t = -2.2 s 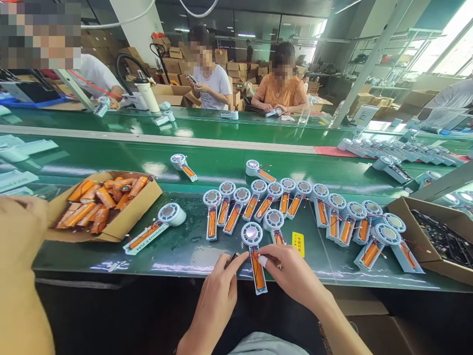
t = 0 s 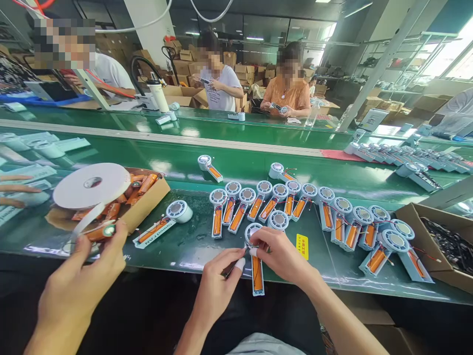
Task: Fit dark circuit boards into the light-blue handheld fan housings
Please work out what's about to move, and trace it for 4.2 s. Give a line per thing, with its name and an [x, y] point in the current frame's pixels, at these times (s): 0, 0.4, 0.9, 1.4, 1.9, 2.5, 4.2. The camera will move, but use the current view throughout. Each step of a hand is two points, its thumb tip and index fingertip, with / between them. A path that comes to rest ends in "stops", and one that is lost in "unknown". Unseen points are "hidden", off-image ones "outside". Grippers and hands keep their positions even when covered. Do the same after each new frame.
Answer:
dark circuit board: [235, 263] [234, 264] [280, 275] [274, 256] [269, 281] [264, 259] [265, 273]
left hand: [241, 260]/[249, 255] [243, 259]/[252, 254] [255, 256]/[254, 253] [252, 256]/[258, 250] [253, 252]/[254, 248] [259, 258]/[259, 240] [249, 248]/[252, 239]
right hand: [256, 249]/[247, 249] [255, 249]/[245, 253] [261, 252]/[260, 251] [268, 260]/[268, 248] [265, 295]/[268, 293] [267, 254]/[271, 281] [265, 297]/[262, 250]

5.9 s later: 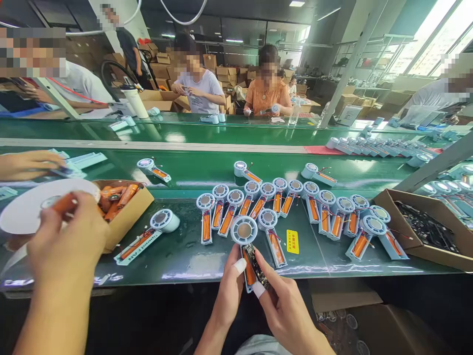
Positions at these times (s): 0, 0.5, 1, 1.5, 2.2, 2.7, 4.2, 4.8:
light-blue handheld fan housing: [244, 253] [243, 250] [245, 252] [245, 255] [246, 251] [242, 248] [246, 241] [244, 244]
dark circuit board: [256, 267] [251, 268] [257, 268] [255, 276] [255, 273] [254, 267] [255, 259] [245, 267]
right hand: [262, 287]/[255, 251] [261, 290]/[255, 250] [269, 290]/[257, 256] [269, 301]/[260, 261] [262, 285]/[254, 247] [261, 281]/[252, 241] [261, 280]/[253, 240] [246, 288]/[245, 249]

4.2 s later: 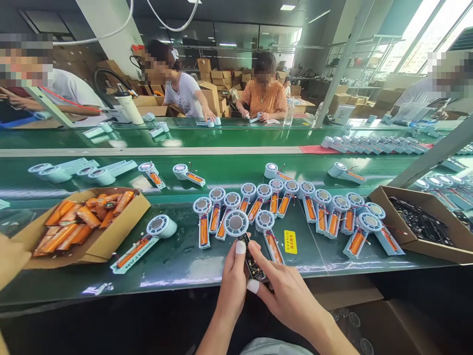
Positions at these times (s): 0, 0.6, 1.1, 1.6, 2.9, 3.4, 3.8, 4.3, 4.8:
light-blue handheld fan housing: [242, 245] [242, 247] hidden hidden [233, 240] stops
dark circuit board: [253, 262] [244, 270] hidden hidden [228, 253] stops
light-blue handheld fan housing: [270, 237] [270, 237] [270, 237] [270, 237] [267, 248] stops
dark circuit board: hidden hidden [410, 198] [404, 202] [248, 252] [248, 248] [245, 248] [244, 250] [250, 255]
left hand: [242, 241]/[249, 235] [240, 249]/[244, 260] unknown
right hand: [259, 282]/[249, 243] [245, 291]/[242, 252] [389, 206]/[387, 202] [404, 215]/[398, 212] [278, 240]/[270, 238] [279, 250]/[266, 243] [269, 254]/[259, 253] [269, 254]/[260, 254] [268, 250]/[260, 251]

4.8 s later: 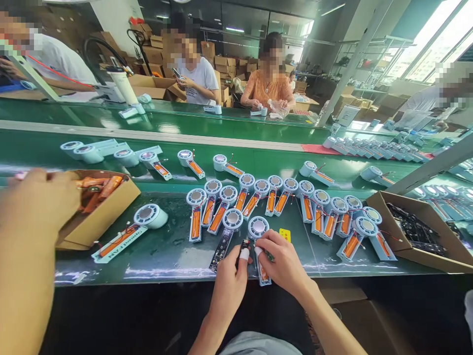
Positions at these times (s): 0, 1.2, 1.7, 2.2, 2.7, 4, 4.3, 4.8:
dark circuit board: [243, 252] [248, 257] [244, 263] [243, 266] [243, 262] [245, 254] [246, 257] [243, 254]
left hand: [248, 250]/[252, 258] [249, 257]/[256, 267] [242, 245]/[257, 259] [249, 255]/[256, 261] [242, 246]/[252, 266] [244, 262]/[253, 263] [245, 262]/[254, 261] [246, 258]/[253, 257]
right hand: [262, 249]/[254, 249] [264, 248]/[252, 248] [271, 245]/[263, 238] [274, 243]/[268, 244] [265, 234]/[264, 235] [277, 257]/[260, 256] [268, 250]/[256, 250] [259, 250]/[251, 251]

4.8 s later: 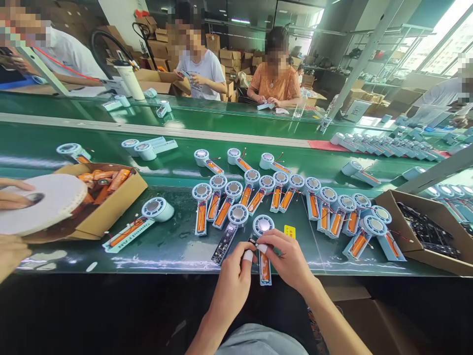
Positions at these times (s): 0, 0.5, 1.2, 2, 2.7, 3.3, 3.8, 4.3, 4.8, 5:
left hand: [251, 252]/[258, 252] [252, 254]/[258, 252] [249, 252]/[255, 249] [245, 258]/[255, 244] [242, 258]/[251, 238] [240, 264]/[260, 247] [243, 256]/[245, 239] [246, 259]/[252, 248] [244, 260]/[257, 246] [243, 259]/[257, 248]
right hand: [264, 245]/[256, 246] [262, 250]/[253, 251] [264, 246]/[255, 247] [262, 244]/[261, 250] [279, 248]/[272, 241] [262, 239]/[259, 236] [260, 242]/[258, 243] [264, 249]/[256, 249] [261, 246]/[255, 250] [261, 247]/[252, 244]

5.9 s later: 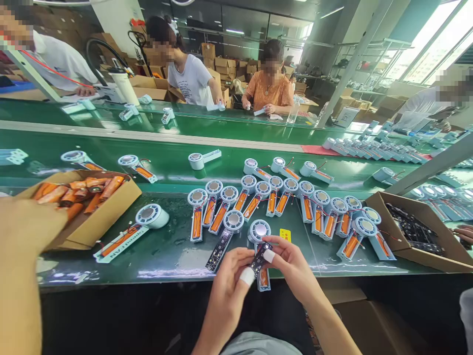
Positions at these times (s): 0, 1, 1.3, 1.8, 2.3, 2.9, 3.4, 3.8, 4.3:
light-blue handheld fan housing: [261, 252] [258, 260] [256, 256] [259, 259] [260, 254] [258, 250] [256, 251] [259, 247] [263, 238]
dark circuit board: [258, 260] [280, 256] [273, 258] [266, 268] [269, 258] [265, 262] [260, 262] [262, 258] [267, 248]
left hand: [247, 268]/[250, 253] [264, 261]/[266, 252] [258, 254]/[259, 250] [254, 251]/[265, 254] [263, 255]/[263, 245] [257, 254]/[256, 239] unknown
right hand: [263, 252]/[259, 243] [274, 262]/[273, 246] [280, 260]/[279, 268] [260, 272]/[273, 292] [272, 259]/[270, 271] [271, 273]/[266, 245] [270, 280]/[257, 244] [272, 277]/[265, 242] [271, 257]/[268, 238]

